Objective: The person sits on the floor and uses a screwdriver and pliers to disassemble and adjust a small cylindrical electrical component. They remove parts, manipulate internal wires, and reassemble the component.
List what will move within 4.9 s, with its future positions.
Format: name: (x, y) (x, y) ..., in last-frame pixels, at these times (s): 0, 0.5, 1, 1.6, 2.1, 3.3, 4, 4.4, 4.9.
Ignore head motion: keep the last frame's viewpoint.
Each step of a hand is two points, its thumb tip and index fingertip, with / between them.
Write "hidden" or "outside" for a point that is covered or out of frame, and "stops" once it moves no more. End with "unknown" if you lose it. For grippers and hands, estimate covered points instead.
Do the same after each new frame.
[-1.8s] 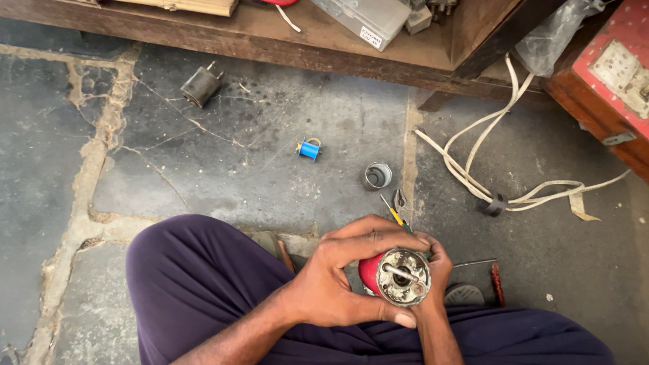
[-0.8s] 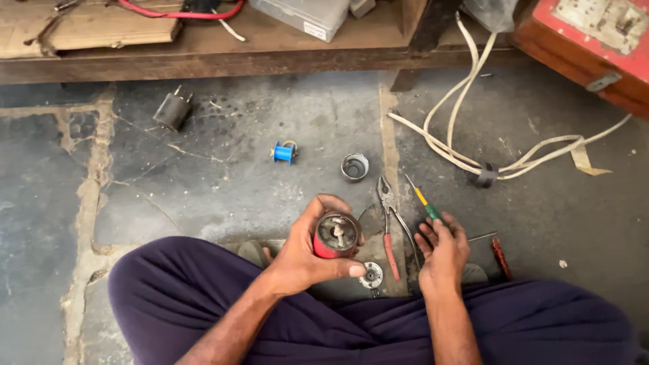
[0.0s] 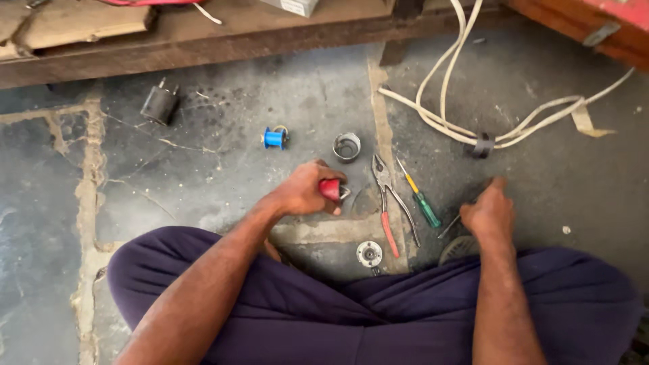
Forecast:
red cylindrical component: (330, 190) (332, 192) (329, 190) (335, 190) (356, 193) hidden hidden hidden hidden
pliers with one red grip: (387, 196) (387, 196) (387, 196) (387, 196) (387, 196) (445, 199) (432, 203) (425, 205) (443, 192)
thin flat-tipped metal rod: (452, 223) (438, 196) (393, 188) (383, 189) (383, 188) (373, 189) (371, 187) (371, 190) (353, 148)
left hand: (336, 215)/(344, 182) (340, 211)/(343, 181) (340, 209)/(342, 179) (346, 208)/(348, 176) (358, 198)/(364, 181) (350, 199)/(359, 190) (343, 204)/(355, 195) (346, 204)/(353, 197) (344, 171)/(349, 169)
right hand: (460, 205)/(489, 185) (447, 189)/(443, 185) (390, 194)/(387, 190) (372, 196)/(372, 191) (370, 194)/(369, 189) (420, 229)/(429, 221) (396, 248)/(421, 227) (400, 243)/(420, 245) (410, 221)/(426, 223)

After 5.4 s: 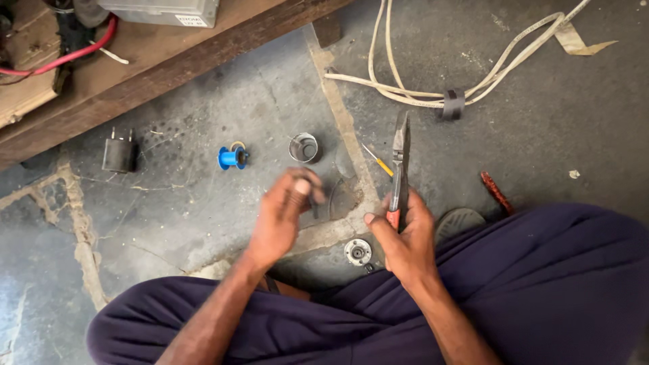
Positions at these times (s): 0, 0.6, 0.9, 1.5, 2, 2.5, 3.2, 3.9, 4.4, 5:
red cylindrical component: hidden (284, 204) (284, 204) (299, 201) (299, 205) (316, 197) hidden hidden hidden hidden
pliers with one red grip: (400, 174) (398, 179) (406, 176) (375, 161) (356, 167) (344, 144) (410, 146) (344, 197) (381, 194) (384, 186)
thin flat-tipped metal rod: (311, 199) (355, 211) (356, 212) (334, 194) (329, 203) (326, 191) (319, 182) (324, 187) (328, 186) (317, 187)
left hand: (303, 189)/(312, 189) (336, 223)/(338, 208) (338, 227)/(341, 212) (302, 220)/(304, 182) (305, 221)/(306, 181) (318, 204)/(322, 184) (318, 198)/(316, 192) (320, 203)/(316, 196) (314, 203)/(312, 195) (313, 200)/(312, 194)
right hand: (370, 217)/(383, 207) (363, 214)/(380, 204) (364, 213)/(384, 204) (347, 194)/(366, 182) (339, 200)/(356, 187) (328, 188)/(345, 172) (370, 195)/(386, 175) (350, 239)/(361, 188) (370, 237)/(385, 199) (370, 227)/(386, 188)

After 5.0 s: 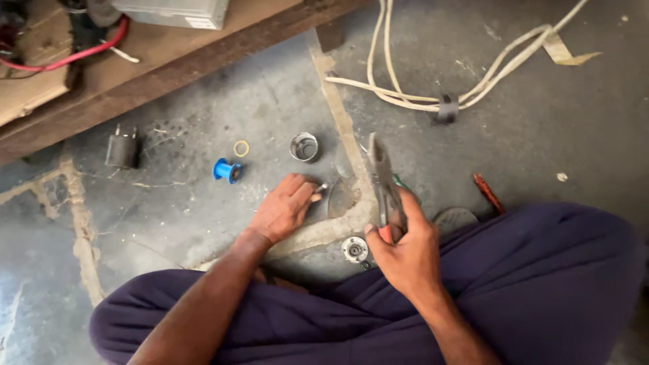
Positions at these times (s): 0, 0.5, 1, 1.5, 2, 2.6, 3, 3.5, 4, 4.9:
pliers with one red grip: (385, 189) (336, 201) (350, 223) (385, 194) (327, 201) (351, 198) (374, 185) (331, 201) (329, 213) (331, 209)
thin flat-tipped metal rod: (320, 189) (318, 194) (315, 200) (317, 194) (312, 189) (306, 183) (311, 186) hidden hidden hidden
right hand: (371, 227)/(387, 190) (348, 235)/(361, 192) (358, 241)/(371, 220) (369, 225)/(388, 208) (346, 231)/(357, 198) (358, 237)/(372, 226) (365, 224)/(380, 209) (346, 235)/(360, 207) (349, 247)/(360, 230) (344, 243)/(356, 216)

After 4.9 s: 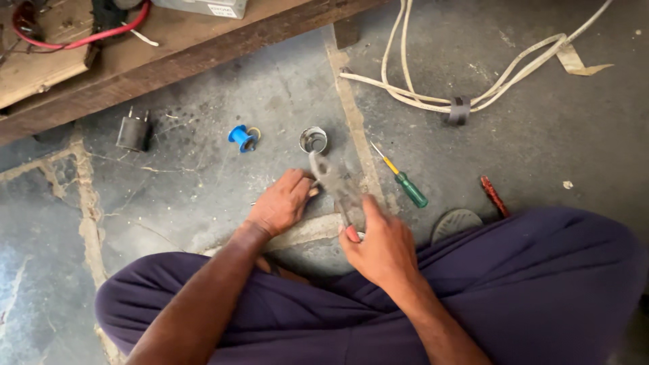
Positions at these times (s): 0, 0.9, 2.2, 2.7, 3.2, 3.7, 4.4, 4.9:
red cylindrical component: hidden hidden (352, 233) (371, 244) (360, 238) stops
pliers with one red grip: (341, 195) (388, 179) (315, 171) stops
left hand: (311, 194)/(311, 185) (317, 201)/(316, 192) (306, 293)/(289, 228) (274, 317)/(253, 248) (268, 323)/(243, 243) (263, 320)/(236, 248) (261, 287)/(228, 258) (249, 320)/(231, 252)
right hand: (348, 231)/(361, 205) (388, 202)/(411, 184) (365, 220)/(370, 206) (409, 208)/(402, 191) (403, 205)/(396, 186) (398, 206)/(393, 186) (395, 209)/(384, 186) (398, 211)/(390, 191)

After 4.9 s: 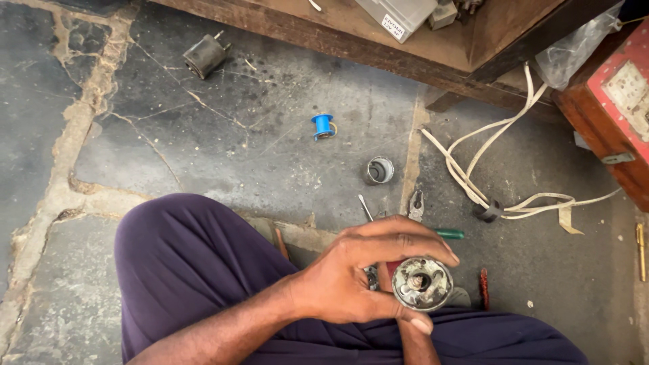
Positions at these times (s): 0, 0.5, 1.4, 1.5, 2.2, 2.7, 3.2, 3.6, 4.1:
red cylindrical component: (419, 282) (415, 274) (409, 268) (409, 267) (400, 265) (392, 268) (382, 259) (368, 232) (346, 211)
thin flat-tipped metal rod: (365, 208) (365, 208) (365, 208) (365, 208) (365, 208) (365, 208) (365, 208) (386, 229) (485, 257)
left hand: (424, 328)/(442, 264) (421, 330)/(437, 259) (425, 324)/(435, 250) (425, 325)/(434, 250) (418, 322)/(434, 249) (408, 317)/(428, 231) (402, 299)/(419, 239) (382, 255)/(391, 219) (349, 237)/(352, 207)
right hand: (392, 263)/(396, 245) (378, 270)/(385, 250) (384, 267)/(388, 248) (383, 267)/(386, 248) (375, 259)/(378, 245) (360, 263)/(369, 251) (359, 258)/(368, 244) (375, 238)/(377, 233) (459, 258)/(451, 252)

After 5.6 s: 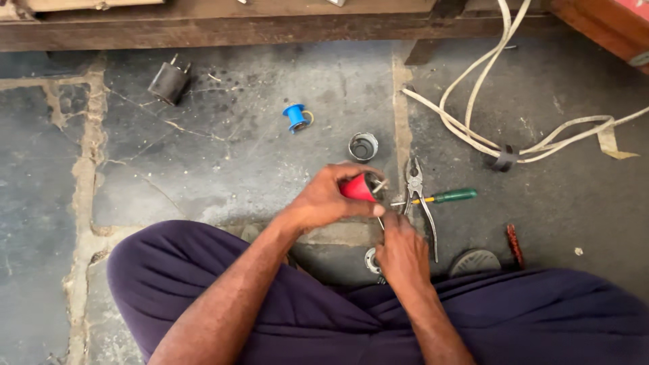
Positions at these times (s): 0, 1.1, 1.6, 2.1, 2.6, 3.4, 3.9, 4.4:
thin flat-tipped metal rod: (382, 224) (438, 203) (419, 195) (424, 187) (403, 188) (394, 184) (387, 192) (377, 190)
left hand: (379, 214)/(381, 182) (362, 211)/(364, 178) (362, 206)/(364, 172) (361, 201)/(367, 180) (364, 199)/(365, 185) (371, 198)/(371, 190) stops
right hand: (381, 243)/(388, 220) (402, 206)/(407, 200) (390, 197)/(394, 192) (391, 187)/(398, 186) (386, 187)/(393, 187) (397, 201)/(411, 181) (398, 227)/(423, 203) (399, 224)/(424, 203)

